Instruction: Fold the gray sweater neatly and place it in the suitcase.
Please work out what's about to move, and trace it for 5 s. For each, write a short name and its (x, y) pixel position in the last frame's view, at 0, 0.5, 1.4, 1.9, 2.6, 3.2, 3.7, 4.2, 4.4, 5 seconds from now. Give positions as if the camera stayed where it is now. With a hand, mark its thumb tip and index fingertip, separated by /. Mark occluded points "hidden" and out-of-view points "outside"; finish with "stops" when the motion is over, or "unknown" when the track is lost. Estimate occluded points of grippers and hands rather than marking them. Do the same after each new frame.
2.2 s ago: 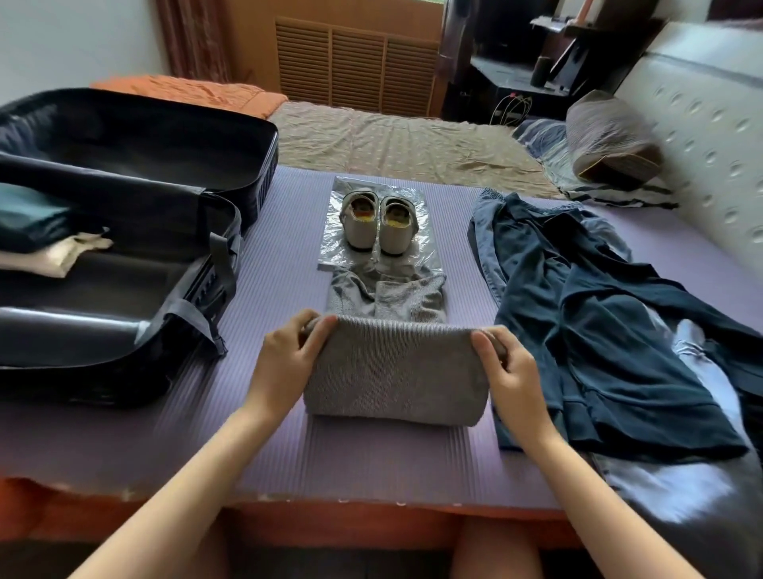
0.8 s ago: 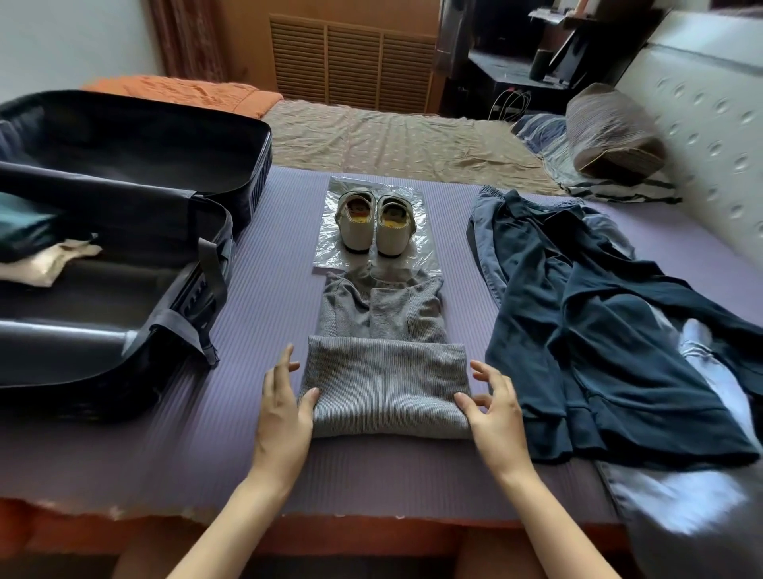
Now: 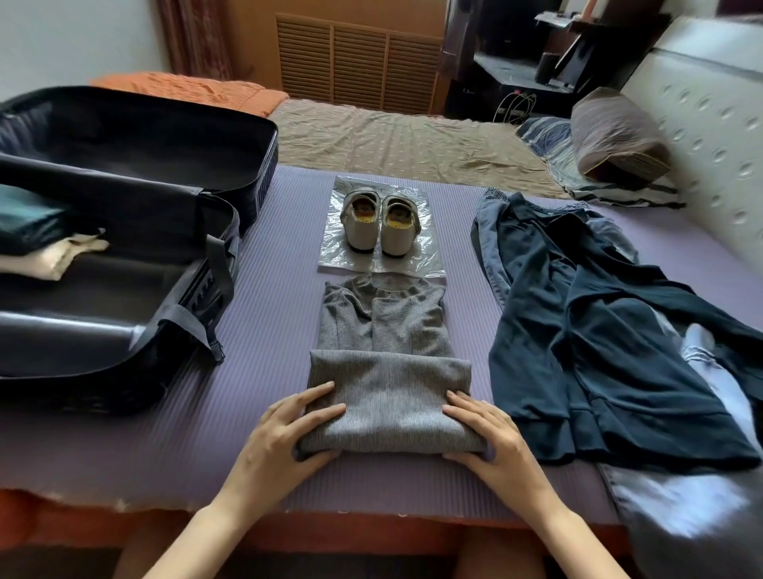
gray sweater: (389, 376) (399, 341) (384, 352) (387, 342) (384, 339) (379, 342) (367, 358) (337, 362) (236, 306) outside
left hand: (340, 449)/(347, 402) (337, 318)/(323, 300) (325, 329)/(294, 307) (328, 313)/(296, 293) (367, 334)/(352, 312) (337, 339)/(340, 318) (328, 348)/(333, 324) (298, 345)/(307, 309) (219, 290)/(230, 246) outside
right hand: (443, 449)/(442, 399) (462, 349)/(467, 348) (437, 337)/(456, 320) (436, 317)/(454, 301) (415, 338)/(419, 321) (430, 359)/(421, 335) (427, 372)/(417, 344) (409, 371)/(408, 326) (350, 317)/(358, 259) outside/(18, 219)

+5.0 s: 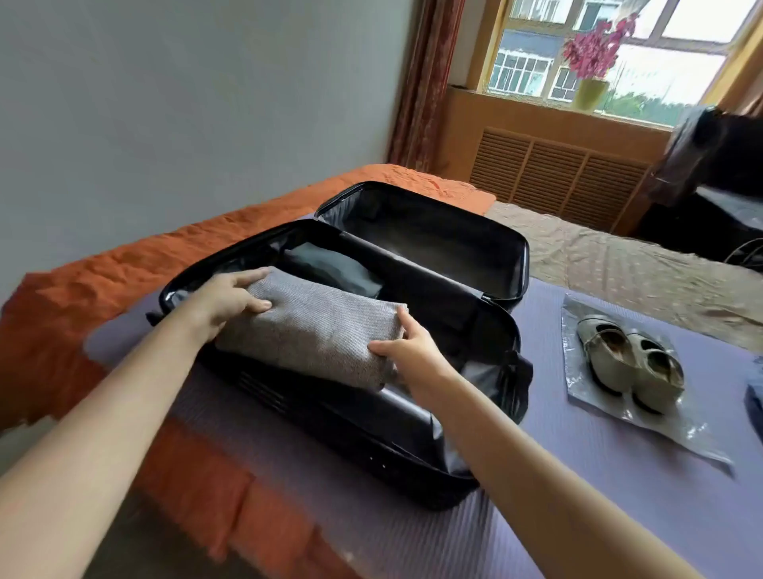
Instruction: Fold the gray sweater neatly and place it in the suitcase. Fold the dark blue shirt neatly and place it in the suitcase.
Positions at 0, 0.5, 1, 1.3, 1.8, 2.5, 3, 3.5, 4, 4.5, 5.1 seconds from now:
gray sweater: (312, 328) (282, 339) (284, 343) (280, 344) (275, 330) stops
left hand: (265, 311)/(273, 273) (234, 310)/(235, 284) (236, 315)/(233, 312) (255, 284)/(252, 264) (518, 343)/(521, 336) (756, 575)/(757, 558) outside (614, 469)/(612, 461) (534, 426)/(527, 420) (628, 483)/(632, 448) (651, 464)/(653, 458)
right hand: (362, 345)/(393, 304) (306, 353)/(347, 321) (300, 363)/(351, 334) (319, 354)/(357, 337) (549, 392)/(539, 379) outside outside outside outside outside outside

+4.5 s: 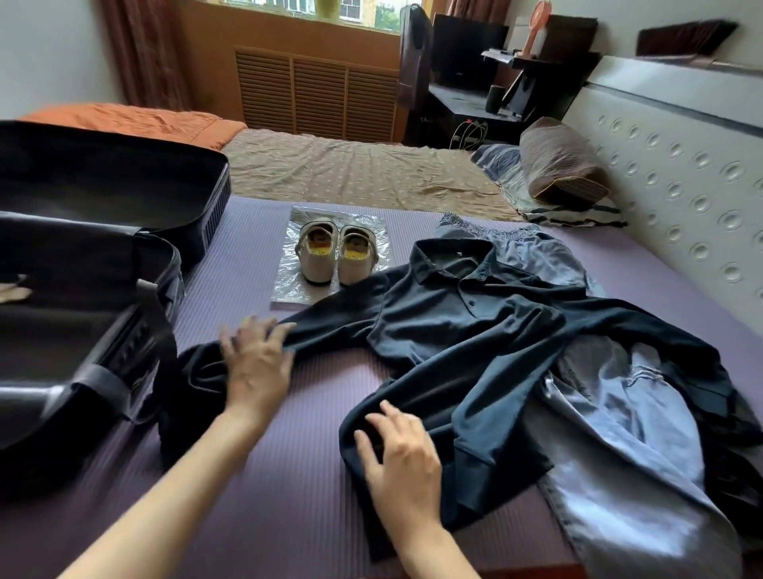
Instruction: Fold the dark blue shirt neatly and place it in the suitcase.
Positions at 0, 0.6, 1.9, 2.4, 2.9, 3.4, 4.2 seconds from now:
dark blue collared shirt: (459, 370) (452, 369) (392, 395) (389, 419) (396, 423) (391, 419) (409, 390)
left hand: (295, 361)/(295, 329) (334, 333)/(338, 328) (319, 472)/(315, 436) (225, 445)/(234, 422) (285, 448)/(291, 419) (288, 386)/(282, 380) (272, 309)/(261, 308)
right hand: (357, 431)/(366, 422) (367, 433)/(383, 425) (454, 429)/(462, 394) (521, 502)/(504, 475) (437, 446)/(449, 408) (378, 413)/(392, 386) (328, 291)/(322, 272)

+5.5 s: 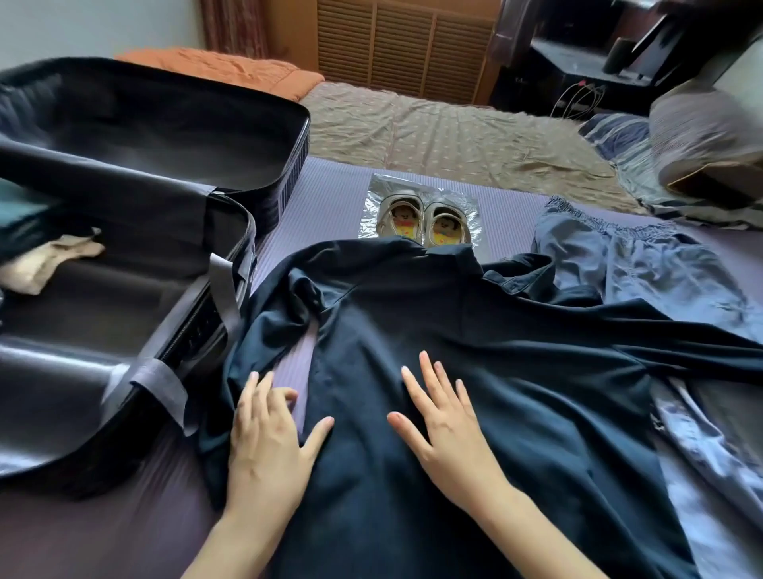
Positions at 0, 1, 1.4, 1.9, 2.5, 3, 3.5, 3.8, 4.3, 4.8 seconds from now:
dark blue collared shirt: (477, 412) (463, 426) (458, 419) (458, 419) (458, 419) (457, 397) (463, 402) (466, 400) (470, 373) (462, 379)
left hand: (325, 419)/(292, 413) (287, 448)/(268, 445) (340, 441)/(320, 404) (399, 361)/(381, 329) (388, 344)/(366, 317) (396, 233)/(382, 239) (432, 274)/(410, 293) (430, 277)/(426, 283) (385, 204)/(380, 203) (423, 297)/(420, 265)
right hand: (398, 421)/(405, 362) (376, 490)/(411, 416) (438, 504)/(460, 416) (481, 378)/(491, 342) (502, 368)/(502, 333) (549, 261)/(555, 256) (544, 284)/(545, 274) (545, 281)/(550, 265) (527, 218)/(539, 212) (520, 276)/(540, 251)

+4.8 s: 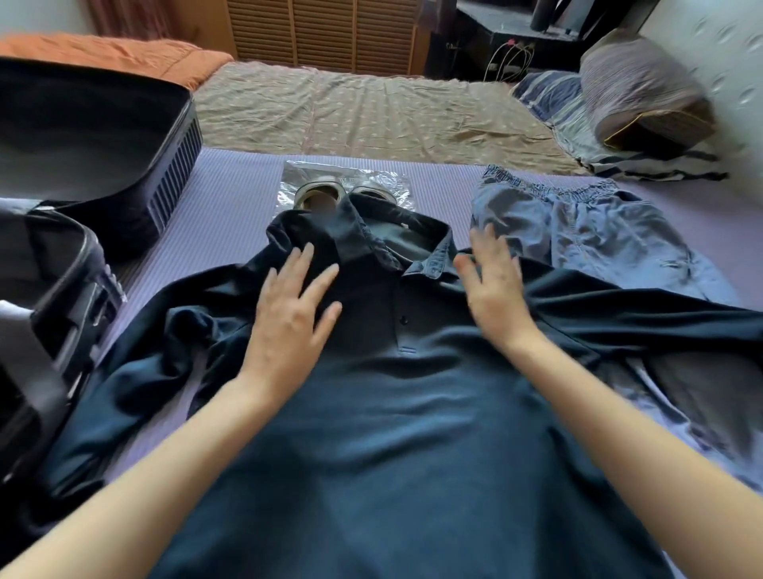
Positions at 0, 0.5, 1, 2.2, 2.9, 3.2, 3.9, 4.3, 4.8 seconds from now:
dark blue collared shirt: (393, 400) (393, 400) (373, 422) (366, 420) (366, 420) (366, 420) (384, 464) (412, 548) outside
left hand: (338, 308)/(331, 268) (290, 396)/(257, 331) (241, 323)/(211, 297) (310, 339)/(295, 297) (377, 445)/(342, 383) (357, 549)/(330, 471) outside outside outside
right hand: (452, 265)/(472, 231) (410, 398)/(421, 335) (403, 389)/(419, 325) (412, 375)/(428, 318) (512, 466)/(504, 389) (552, 549)/(531, 456) outside outside outside

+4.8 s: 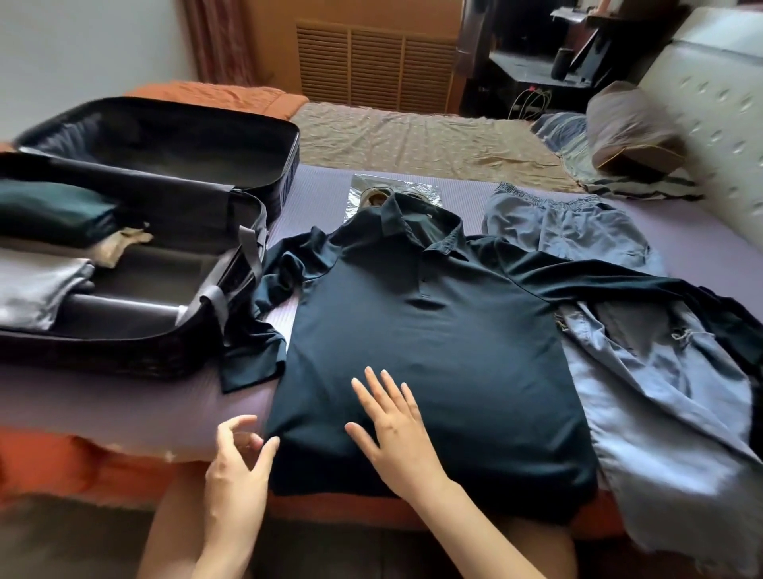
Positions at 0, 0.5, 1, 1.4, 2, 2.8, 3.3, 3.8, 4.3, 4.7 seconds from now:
dark blue collared shirt: (423, 352) (425, 352) (424, 347) (417, 342) (433, 342) (426, 337) (421, 325) (417, 325) (409, 323) (409, 325)
left hand: (276, 439)/(259, 421) (268, 434)/(253, 413) (261, 387)/(262, 372) (263, 375)/(265, 345) (374, 334)/(372, 330) (323, 276)/(318, 273) (361, 229)/(347, 228) (344, 273)/(321, 246) (309, 281)/(308, 274) (319, 279)/(311, 280)
right hand: (346, 422)/(355, 373) (344, 418)/(346, 375) (288, 364)/(275, 346) (305, 322)/(304, 321) (377, 366)/(378, 345) (446, 273)/(443, 271) (483, 249)/(482, 252) (462, 275)/(473, 257) (472, 288)/(471, 285) (445, 283)/(444, 283)

